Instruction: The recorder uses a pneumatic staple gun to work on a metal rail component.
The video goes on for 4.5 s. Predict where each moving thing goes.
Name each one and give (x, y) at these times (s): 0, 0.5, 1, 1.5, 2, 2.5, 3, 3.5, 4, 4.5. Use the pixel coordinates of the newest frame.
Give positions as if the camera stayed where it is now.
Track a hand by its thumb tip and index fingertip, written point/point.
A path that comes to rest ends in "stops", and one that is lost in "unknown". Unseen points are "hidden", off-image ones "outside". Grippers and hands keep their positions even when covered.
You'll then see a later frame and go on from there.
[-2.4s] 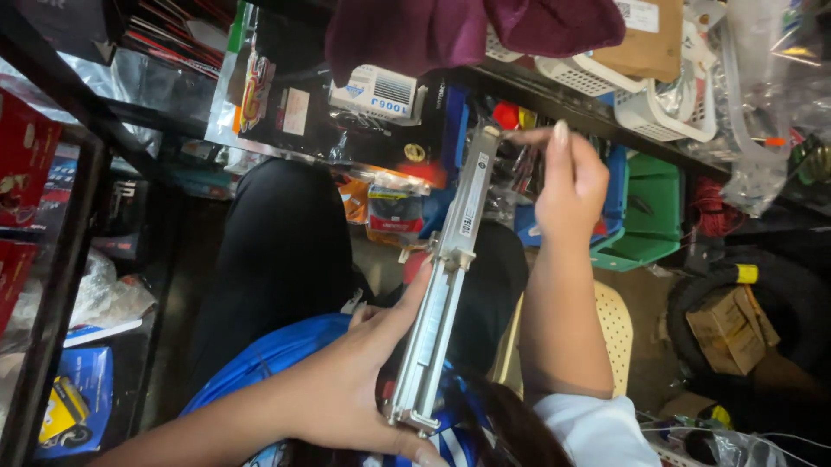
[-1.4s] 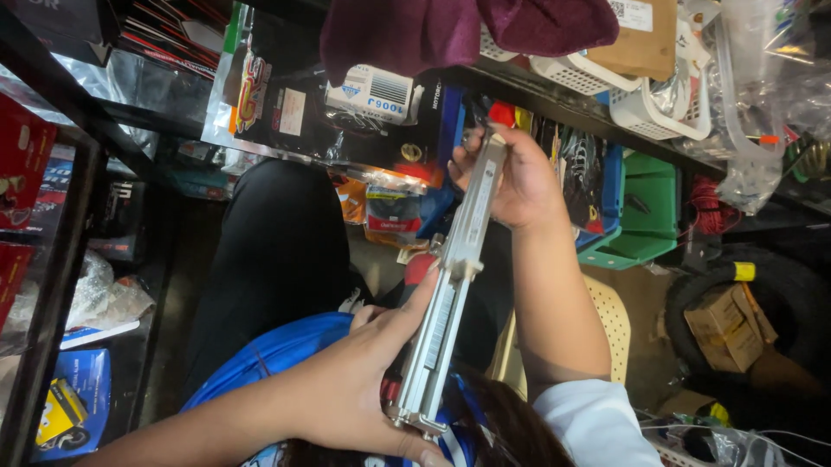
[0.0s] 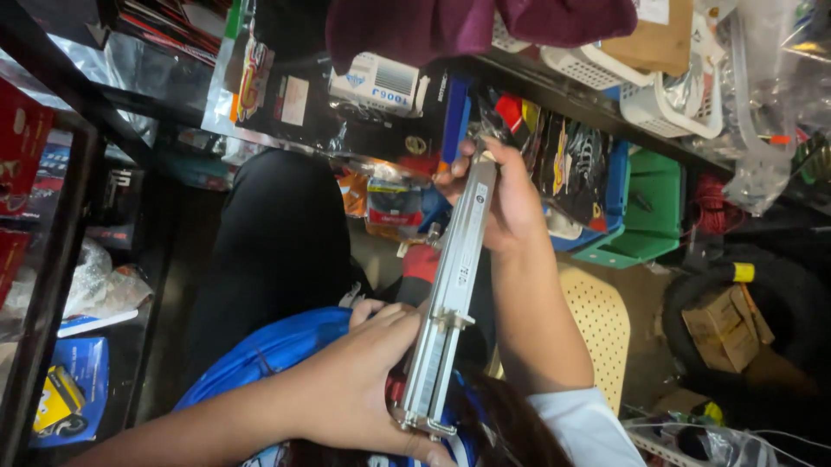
red pneumatic staple gun with silver magazine: (444, 292) (443, 287) (443, 283) (422, 285) (431, 290) (440, 295) (446, 297) (443, 297) (436, 289) (445, 297)
left hand: outside/(455, 320) (447, 453)/(455, 313) (445, 457)/(453, 312) (445, 430)/(441, 336) (438, 447)/(438, 335) (440, 465)/(432, 365) outside/(452, 344) outside/(428, 396) (438, 456)/(426, 391) outside/(410, 405)
right hand: (492, 140)/(470, 152) (481, 140)/(454, 155) (494, 136)/(458, 147) (448, 163)/(423, 179) (461, 161)/(441, 174) (481, 148)/(461, 161) (496, 148)/(472, 160) (488, 153)/(466, 161) (493, 152)/(459, 161) (529, 164)/(481, 154)

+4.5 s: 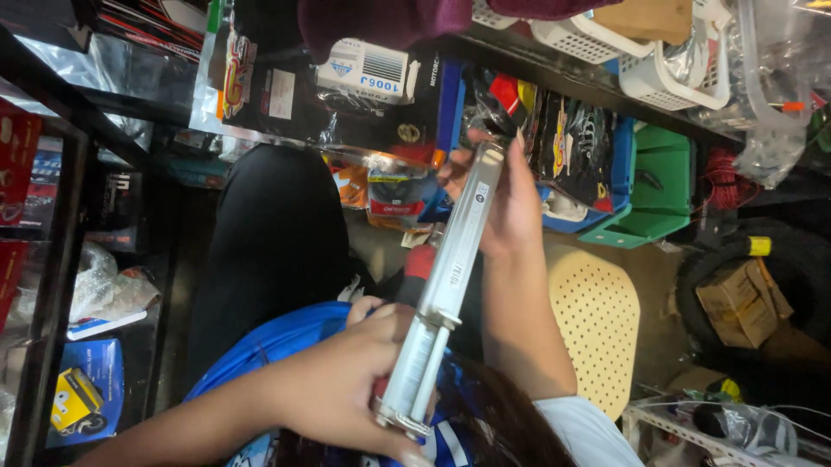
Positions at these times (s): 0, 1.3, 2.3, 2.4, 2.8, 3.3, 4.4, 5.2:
red pneumatic staple gun with silver magazine: (441, 285) (402, 284) (387, 268) (393, 272) (395, 276) (394, 289) (368, 293) (354, 303)
left hand: (410, 466)/(410, 397) (219, 279)/(285, 340) (262, 218)/(330, 229) (256, 218)/(329, 228) (262, 216)/(332, 235) (270, 214)/(332, 236) (434, 324)/(438, 307) (404, 332)/(409, 327)
right hand: (524, 141)/(473, 133) (524, 237)/(469, 191) (419, 223)/(387, 212) (426, 263)/(405, 197) (403, 293)/(395, 233) (391, 295)/(399, 246) (341, 282)/(326, 247) (335, 294)/(330, 255)

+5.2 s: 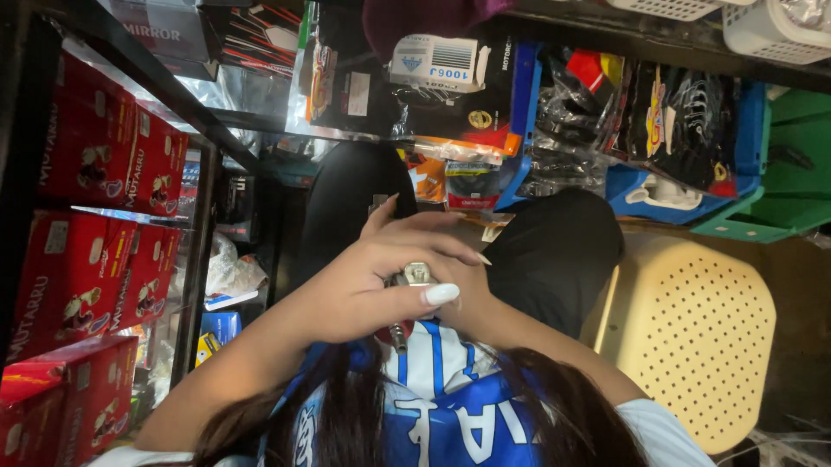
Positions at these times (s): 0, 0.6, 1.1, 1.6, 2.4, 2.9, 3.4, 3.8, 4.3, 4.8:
red pneumatic staple gun with silver magazine: (405, 278) (401, 274) (378, 280) (344, 270) (355, 274) (360, 271) (390, 260) (411, 247) (414, 224) (431, 219)
left hand: (442, 299)/(450, 298) (433, 288)/(446, 293) (391, 311)/(412, 317) (286, 322)/(329, 327) (323, 316)/(362, 320) (336, 283)/(371, 293) (422, 244)/(416, 246) (438, 227)/(432, 221) (452, 221)/(435, 197) (483, 215)/(452, 190)
right hand: (393, 273)/(389, 237) (390, 284)/(384, 251) (375, 279)/(367, 257) (362, 281)/(392, 264) (363, 278)/(391, 261) (358, 273)/(387, 245) (378, 260)/(386, 237) (406, 267)/(383, 239) (390, 281)/(395, 272) (398, 261)/(392, 263)

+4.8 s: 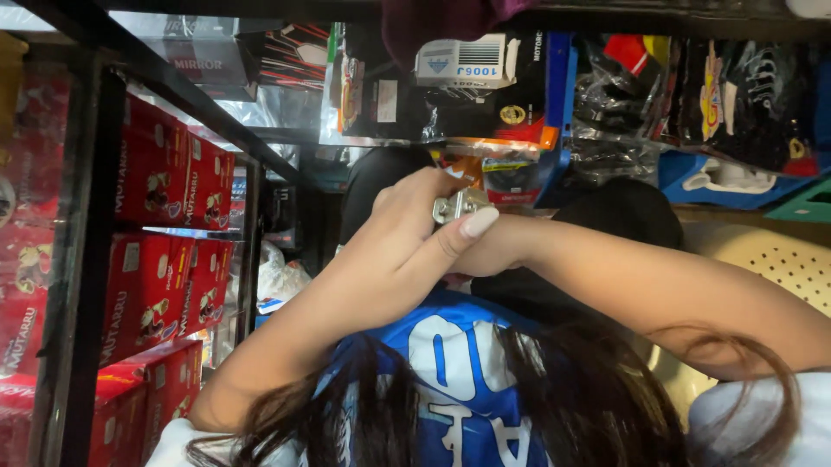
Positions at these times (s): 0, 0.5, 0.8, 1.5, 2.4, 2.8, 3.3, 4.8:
red pneumatic staple gun with silver magazine: (444, 223) (442, 245) (446, 252) (447, 243) (428, 246) (429, 251) (435, 258) (437, 256)
left hand: (482, 220)/(459, 194) (485, 254)/(472, 225) (487, 241)/(477, 245) (481, 232)/(476, 220) (439, 218)/(451, 228) (444, 230)/(456, 238) (425, 225)/(436, 236) (434, 220)/(443, 231)
right hand: (421, 265)/(416, 268) (441, 276)/(441, 276) (442, 282)/(442, 282) (428, 282)/(437, 280) (415, 281)/(414, 268) (412, 282)/(418, 278) (435, 267)/(413, 271) (419, 250)/(406, 262)

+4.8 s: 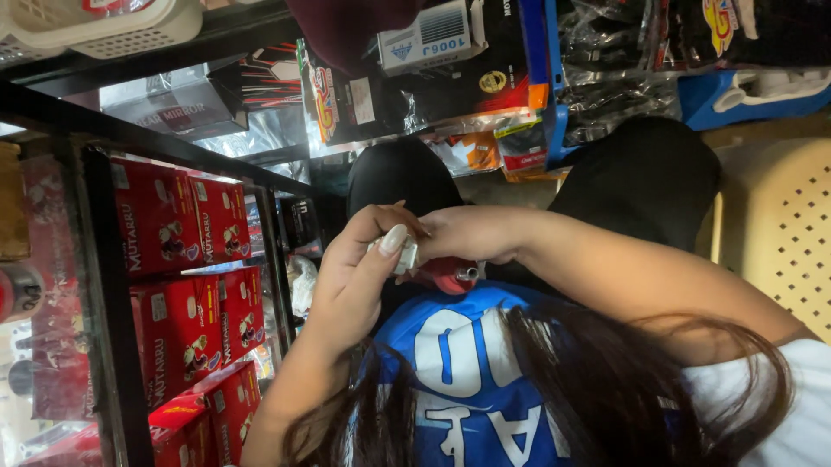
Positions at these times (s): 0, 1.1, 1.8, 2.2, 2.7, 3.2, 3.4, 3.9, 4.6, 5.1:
red pneumatic staple gun with silver magazine: (418, 263) (491, 225) (457, 216) (466, 209) (457, 219) (447, 212) (445, 212) (423, 215) (432, 209) (440, 218)
left hand: (395, 235)/(411, 241) (391, 239)/(403, 219) (400, 247)/(391, 216) (408, 243)/(396, 219) (409, 259)/(397, 230) (391, 253)/(377, 230) (388, 249)/(373, 227) (344, 197)/(356, 201) (372, 178)/(383, 190) (388, 192)/(377, 208)
right hand: (405, 257)/(399, 268) (505, 245)/(497, 215) (478, 227)/(469, 201) (578, 132)/(545, 139) (557, 142)/(519, 151) (566, 150)/(543, 131) (567, 153)/(526, 145) (565, 157)/(525, 172) (518, 150)/(496, 175) (510, 176)/(503, 189)

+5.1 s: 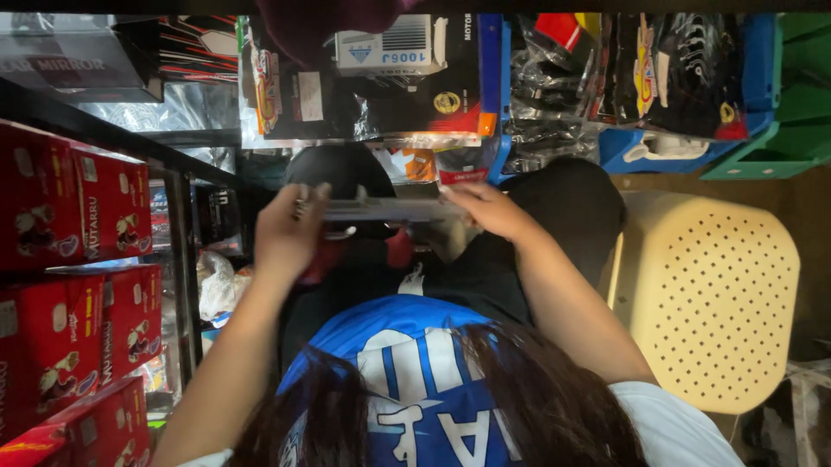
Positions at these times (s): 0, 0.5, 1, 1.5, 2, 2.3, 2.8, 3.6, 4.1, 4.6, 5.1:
red pneumatic staple gun with silver magazine: (377, 223) (391, 229) (386, 230) (388, 235) (382, 223) (382, 218) (371, 223) (370, 224) (365, 229) (366, 234) (363, 245)
left hand: (326, 191)/(311, 206) (332, 224)/(320, 223) (339, 235)/(323, 219) (354, 264)/(333, 220) (349, 244)/(306, 186) (359, 232)/(317, 166) (399, 213)/(408, 189) (412, 207)/(409, 209) (415, 222)/(409, 217) (419, 225)/(414, 222) (426, 228)/(426, 218)
right hand: (448, 188)/(440, 201) (447, 189)/(453, 205) (451, 189)/(463, 211) (453, 192)/(464, 210) (448, 194)/(442, 204) (450, 195)/(447, 208) (445, 195)/(442, 209) (444, 196)/(441, 211) (448, 201)/(455, 224) stops

